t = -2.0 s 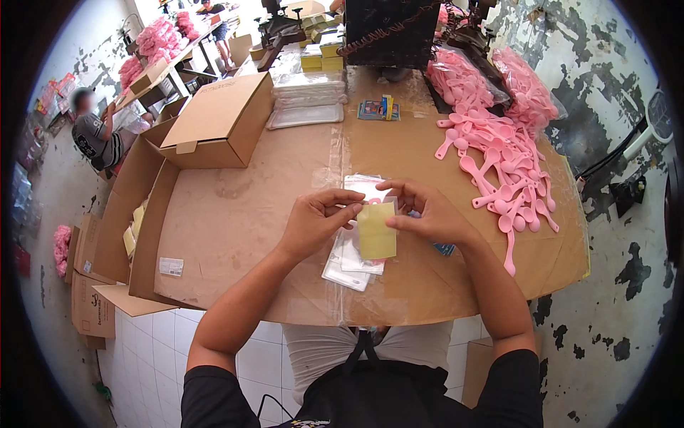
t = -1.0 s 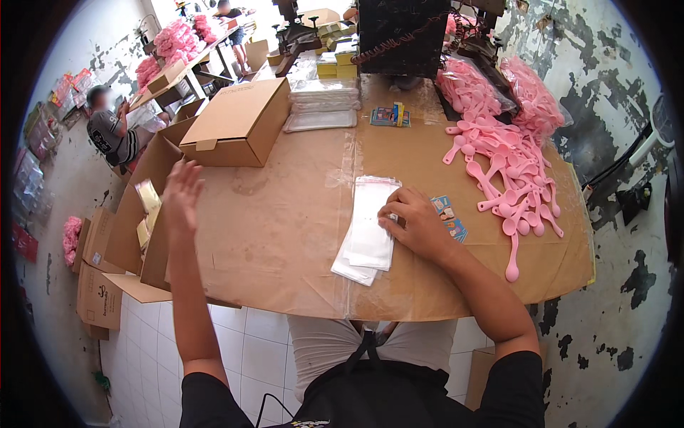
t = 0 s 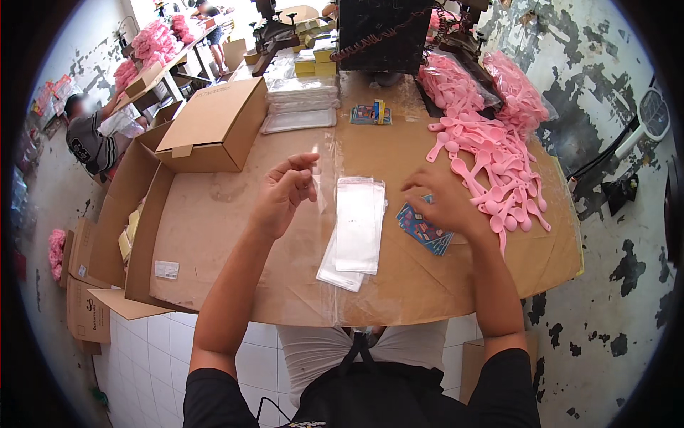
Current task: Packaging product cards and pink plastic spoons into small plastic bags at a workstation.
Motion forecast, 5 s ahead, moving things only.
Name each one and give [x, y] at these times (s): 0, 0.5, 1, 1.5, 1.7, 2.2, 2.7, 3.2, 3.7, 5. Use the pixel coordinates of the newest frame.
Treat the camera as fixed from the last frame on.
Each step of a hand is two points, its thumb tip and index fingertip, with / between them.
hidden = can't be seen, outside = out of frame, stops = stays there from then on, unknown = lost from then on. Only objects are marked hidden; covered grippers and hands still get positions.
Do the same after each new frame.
small clear plastic bag: [322, 182] [365, 206] [367, 221] [362, 213] [359, 212] [366, 218] stops
blue product card with yellow back: [421, 219] [430, 215] [431, 209] [402, 189] [398, 183] [369, 215] [357, 224] [356, 225] [357, 226] hidden
pink plastic spoon: [467, 177] [467, 177] [467, 177] [467, 177] [467, 177] [467, 177] [459, 177] [426, 204] [420, 193] [377, 214]
left hand: [303, 174]/[316, 159] [350, 200]/[355, 194] [365, 213]/[367, 195] [364, 211]/[362, 187] [363, 210]/[358, 187] [368, 219]/[368, 195] [360, 208]/[363, 195] [364, 213]/[366, 198] [365, 213]/[367, 199] [358, 215]/[368, 182]
right hand: [407, 202]/[406, 192] [433, 215]/[431, 195] [443, 195]/[442, 187] [423, 179]/[420, 179] [425, 173]/[422, 171] [399, 195]/[394, 189] [462, 177]/[469, 172] [437, 186]/[442, 182] [425, 199]/[426, 194] [393, 196]/[390, 191]

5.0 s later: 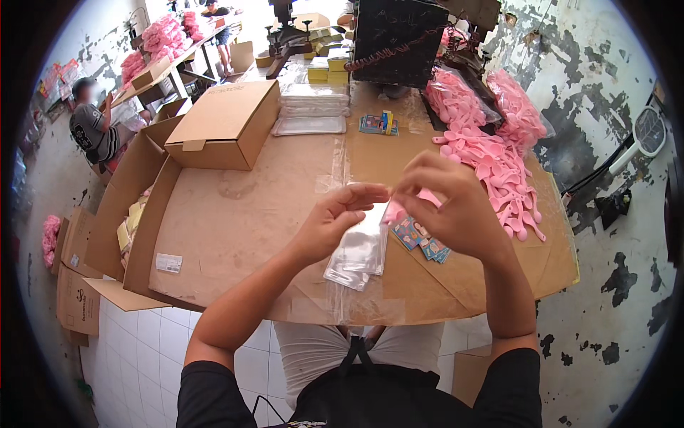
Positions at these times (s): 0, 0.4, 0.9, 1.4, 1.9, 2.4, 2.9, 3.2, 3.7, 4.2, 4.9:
small clear plastic bag: [373, 219] [378, 236] [371, 247] [374, 228] [375, 230] [380, 226] [382, 230] [381, 231] [381, 229] [372, 219] hidden
blue product card with yellow back: hidden [377, 247] [369, 255] [374, 237] [375, 235] [380, 229] [382, 232] [381, 232] [381, 229] [372, 218] hidden
pink plastic spoon: [392, 214] hidden hidden hidden hidden hidden [381, 253] [381, 253] [380, 253] [372, 251] hidden
left hand: [367, 217]/[378, 186] [376, 217]/[381, 191] [372, 221]/[375, 197] [368, 201]/[373, 185] [365, 200]/[369, 190] [365, 201]/[371, 197] [360, 204]/[370, 197] [355, 197]/[368, 198] [361, 207]/[369, 197] [350, 209]/[355, 198] [261, 170]/[264, 162]
right hand: [405, 199]/[403, 194] [398, 189]/[395, 177] [385, 192]/[388, 183] [574, 198]/[575, 186] [407, 223]/[403, 195] [393, 201]/[388, 194] [405, 204]/[392, 199] [404, 204]/[393, 202] [397, 209]/[391, 188] [393, 215]/[387, 190] [376, 230]/[377, 225]

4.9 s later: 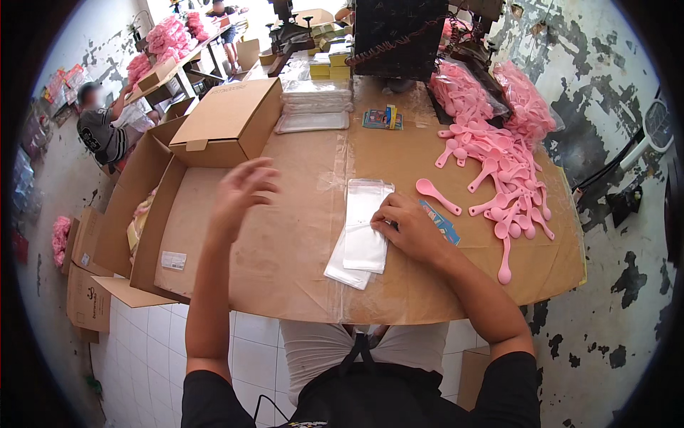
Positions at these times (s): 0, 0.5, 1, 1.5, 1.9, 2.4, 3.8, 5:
pink plastic spoon: [437, 196] [437, 196] [437, 196] [437, 196] [437, 196] [437, 196] [396, 220] hidden
small clear plastic bag: [367, 226] [365, 224] [338, 226] [364, 215] [362, 221] [366, 234] [365, 243] [370, 228]
blue product card with yellow back: hidden hidden [417, 225] [414, 198] [403, 205] [364, 237] [360, 249] [369, 238]
left hand: [260, 170]/[265, 161] [349, 200]/[349, 177] [351, 204]/[359, 174] [369, 212]/[364, 175] [372, 215]/[364, 176] [374, 231]/[376, 188] [377, 239]/[386, 206] [378, 221]/[384, 191]
right hand: [378, 227]/[378, 223] [382, 225]/[380, 214] [428, 225]/[435, 207] [429, 204]/[429, 200] [422, 201]/[421, 200] [392, 219]/[394, 215] [415, 221]/[402, 210] [390, 200]/[385, 187]

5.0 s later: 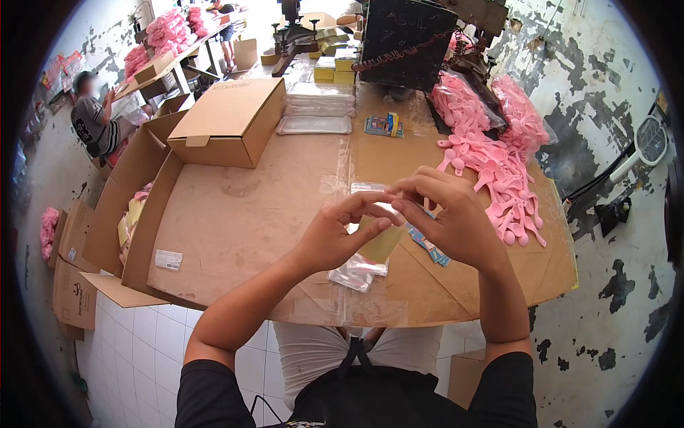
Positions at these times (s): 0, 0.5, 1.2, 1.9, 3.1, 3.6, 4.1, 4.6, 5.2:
pink plastic spoon: hidden hidden [365, 255] hidden [395, 253] [391, 248] [156, 164] hidden hidden
small clear plastic bag: [379, 232] [369, 236] [367, 227] [377, 227] [380, 237] [377, 224] [148, 170] hidden hidden
blue product card with yellow back: [378, 242] [369, 242] [366, 232] [377, 231] [380, 236] [377, 223] [145, 173] hidden hidden
left hand: [386, 225]/[392, 196] [377, 224]/[375, 190] [374, 205]/[376, 188] [372, 206]/[377, 201] [367, 215]/[369, 210] [364, 213]/[366, 204] [134, 184]/[145, 177] [360, 204]/[356, 201] [364, 211]/[368, 206]
right hand: [402, 205]/[397, 193] [388, 201]/[388, 186] [568, 200]/[570, 189] [390, 215]/[384, 202] [401, 218]/[394, 211] [393, 230]/[386, 205] [378, 240]/[378, 231] [385, 231]/[387, 225] [436, 227]/[439, 216]

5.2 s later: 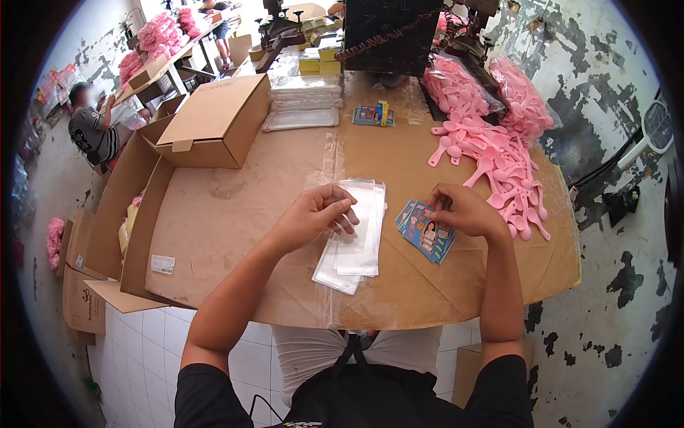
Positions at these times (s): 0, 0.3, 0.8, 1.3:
small clear plastic bag: [344, 223] [357, 232] [359, 231] [368, 248]
blue product card with yellow back: [430, 232] [414, 207] [403, 213] [387, 242]
left hand: [350, 207]/[355, 202] [365, 220]/[371, 214] [375, 239]/[375, 201] [376, 244]/[377, 190]
right hand: [430, 221]/[433, 209] [423, 198]/[422, 190] [411, 202]/[405, 192] [394, 228]/[384, 220]

